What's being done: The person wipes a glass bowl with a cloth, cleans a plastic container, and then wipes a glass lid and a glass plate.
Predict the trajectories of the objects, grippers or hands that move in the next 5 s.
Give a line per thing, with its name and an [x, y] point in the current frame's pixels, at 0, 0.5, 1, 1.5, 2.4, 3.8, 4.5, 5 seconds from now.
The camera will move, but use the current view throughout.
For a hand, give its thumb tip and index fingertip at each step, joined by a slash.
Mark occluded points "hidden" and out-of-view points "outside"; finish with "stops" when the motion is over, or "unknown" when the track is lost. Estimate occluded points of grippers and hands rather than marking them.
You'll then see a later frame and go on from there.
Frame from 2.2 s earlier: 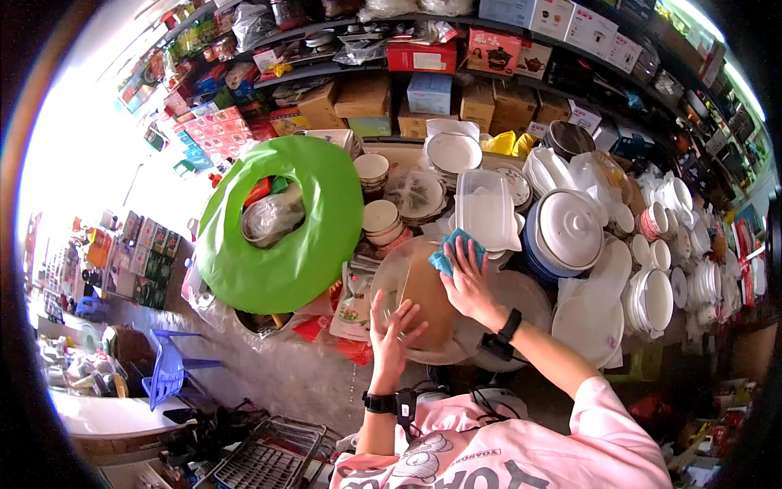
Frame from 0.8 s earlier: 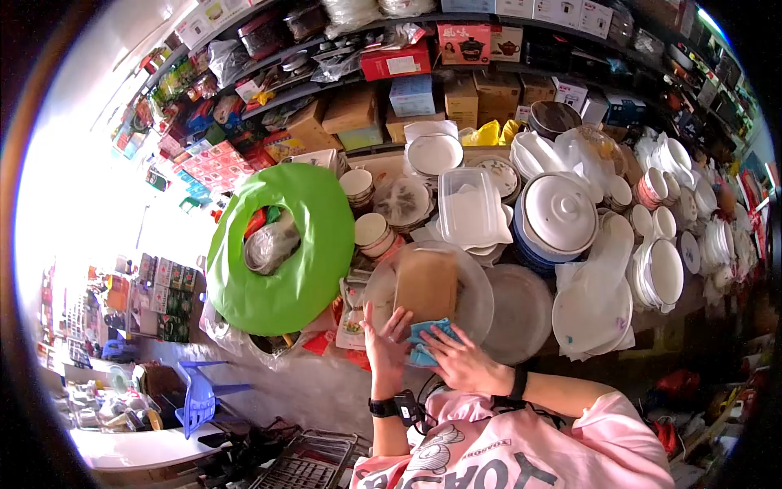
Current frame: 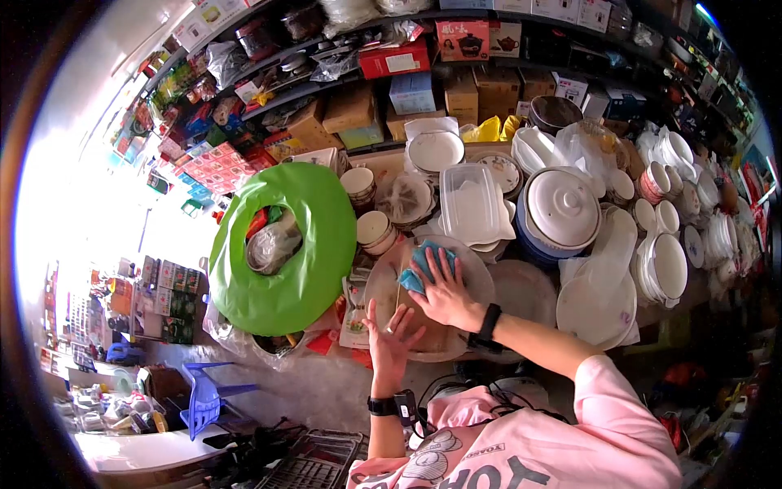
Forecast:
blue cleaning cloth: [426, 265] [393, 310] [448, 330] [476, 274] [389, 267] [455, 276] [407, 276] [437, 331]
right hand: [412, 292]/[415, 260] [390, 335]/[385, 308] [447, 358]/[445, 336] [475, 300]/[469, 278] [378, 293]/[377, 265] [451, 300]/[447, 272] [396, 301]/[396, 275] [435, 360]/[432, 338]

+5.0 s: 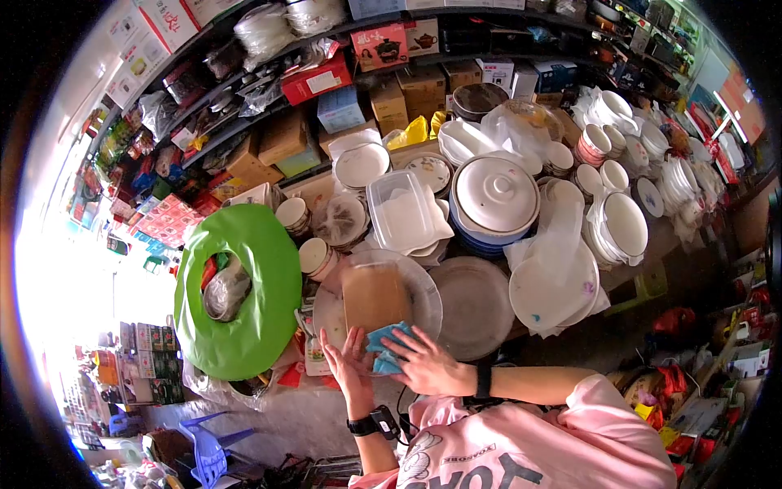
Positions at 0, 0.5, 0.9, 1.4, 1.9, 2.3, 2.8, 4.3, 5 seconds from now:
clear glass plate: [378, 312] [375, 312] [374, 314] [371, 322] [355, 407] [361, 333] [386, 322] [365, 333] [370, 337]
blue cleaning cloth: [389, 346] [421, 280] [430, 309] [427, 311] [448, 374] [412, 301] [454, 262] [318, 345] [370, 379]
left hand: [326, 343]/[324, 327] [324, 343]/[322, 327] [323, 345]/[322, 328] [322, 350]/[319, 333] [266, 427]/[266, 386] [299, 348]/[311, 347] [312, 341]/[321, 339] [300, 353]/[316, 333] [317, 346]/[325, 344]
right hand: [393, 374]/[385, 353] [427, 305]/[416, 281] [454, 322]/[424, 312] [443, 320]/[421, 322] [449, 388]/[439, 373] [411, 292]/[403, 296] [453, 259]/[453, 268] [320, 362]/[307, 336] [394, 393]/[357, 384]

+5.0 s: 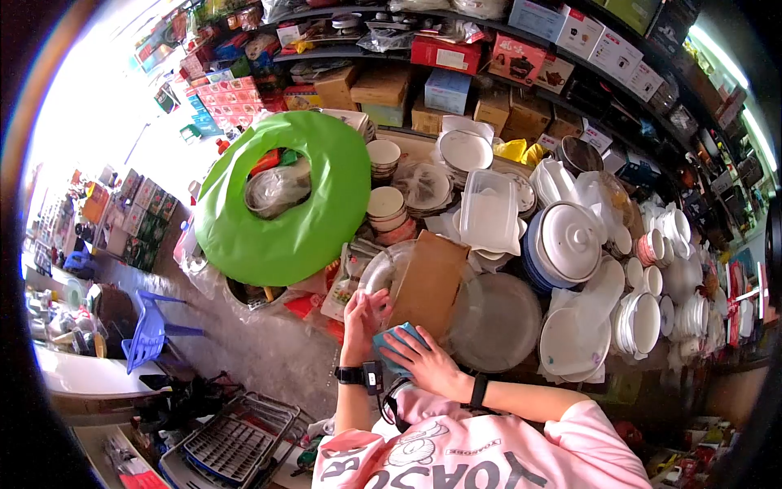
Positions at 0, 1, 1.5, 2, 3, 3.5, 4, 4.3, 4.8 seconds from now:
blue cleaning cloth: [397, 346] [473, 291] [428, 255] [375, 290] [465, 278] [417, 283] [446, 328] [482, 305] [465, 274]
right hand: [410, 370]/[384, 344] [462, 306]/[476, 274] [417, 268]/[429, 240] [368, 310]/[368, 281] [453, 299]/[459, 268] [406, 303]/[415, 270] [440, 357]/[436, 326] [477, 322]/[480, 297] [449, 292]/[457, 260]

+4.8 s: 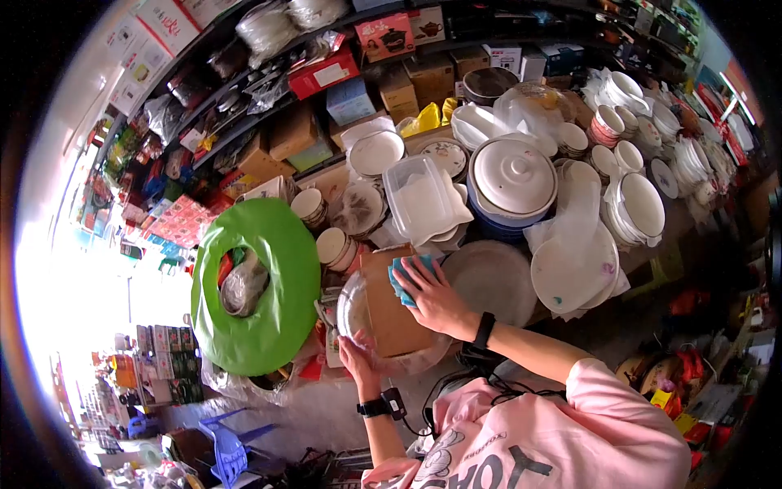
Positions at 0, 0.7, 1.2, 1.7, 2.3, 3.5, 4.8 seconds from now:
blue cleaning cloth: [411, 278] [396, 301] [400, 307] [397, 304] [399, 303] [398, 305] [403, 310]
left hand: [339, 335]/[349, 331] [338, 335]/[353, 329] [338, 335]/[350, 328] [388, 352]/[380, 335] [398, 366]/[389, 354] [355, 385]/[358, 385] [350, 344]/[358, 337]
right hand: [407, 300]/[395, 270] [402, 329]/[376, 332] [415, 334]/[390, 339] [411, 329]/[390, 323] [413, 329]/[395, 325] [413, 329]/[395, 324] [423, 331]/[396, 316]

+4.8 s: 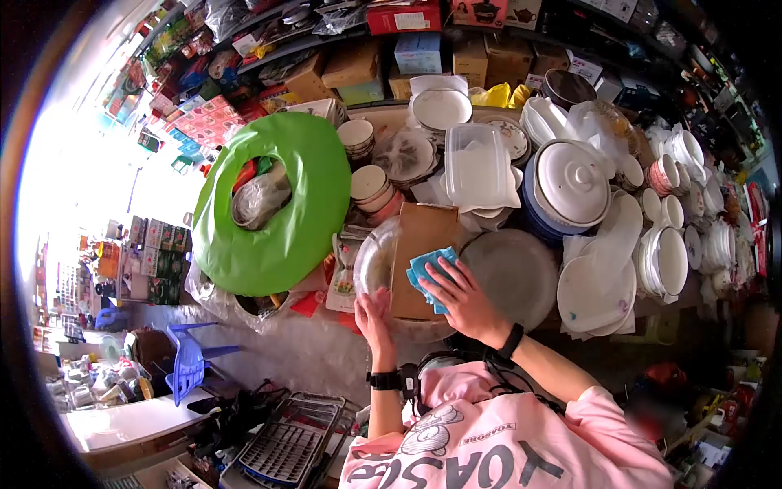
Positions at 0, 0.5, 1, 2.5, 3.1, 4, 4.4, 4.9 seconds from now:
blue cleaning cloth: [433, 274] [461, 244] [405, 218] [453, 253] [398, 278] [397, 236] [392, 299] [475, 268]
right hand: [445, 303]/[425, 277] [461, 250]/[457, 229] [398, 238]/[393, 216] [453, 272]/[444, 246] [394, 308]/[383, 272] [388, 259]/[389, 225] [395, 329]/[381, 295] [472, 286]/[481, 258]

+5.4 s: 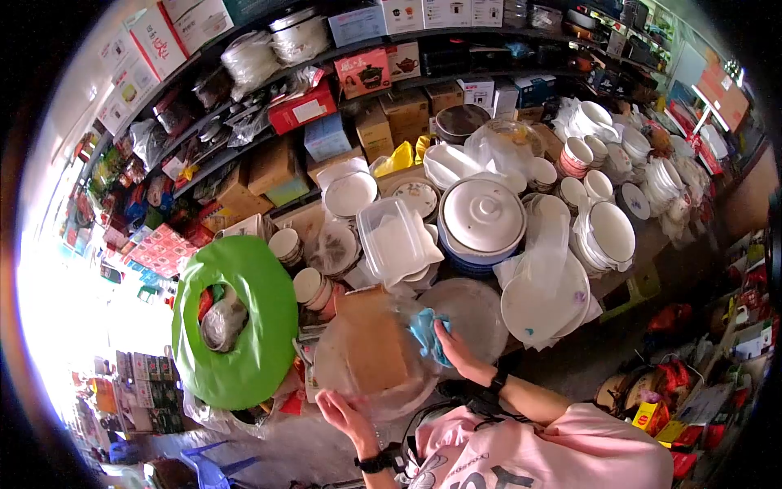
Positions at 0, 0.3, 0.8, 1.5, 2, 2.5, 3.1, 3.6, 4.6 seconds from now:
clear glass plate: [379, 355] [461, 370] [583, 376] [667, 300] [634, 244] [617, 245] [615, 244] [611, 244] [612, 238]
blue cleaning cloth: [429, 334] [466, 308] [579, 337] [681, 289] [656, 269] [638, 263] [643, 271] [632, 276] [641, 249]
left hand: [328, 390]/[337, 392] [425, 447]/[410, 435] [576, 422]/[590, 418] [685, 282]/[689, 249] [641, 279]/[636, 268] [627, 271]/[622, 274] [620, 269]/[619, 270] [615, 269]/[611, 275] [607, 263]/[597, 262]
right hand: [436, 318]/[428, 325] [490, 310]/[479, 318] [586, 335]/[573, 335] [680, 288]/[676, 288] [656, 260]/[656, 262] [638, 258]/[641, 257] [644, 266]/[645, 263] [631, 266]/[631, 266] [639, 247]/[641, 242]

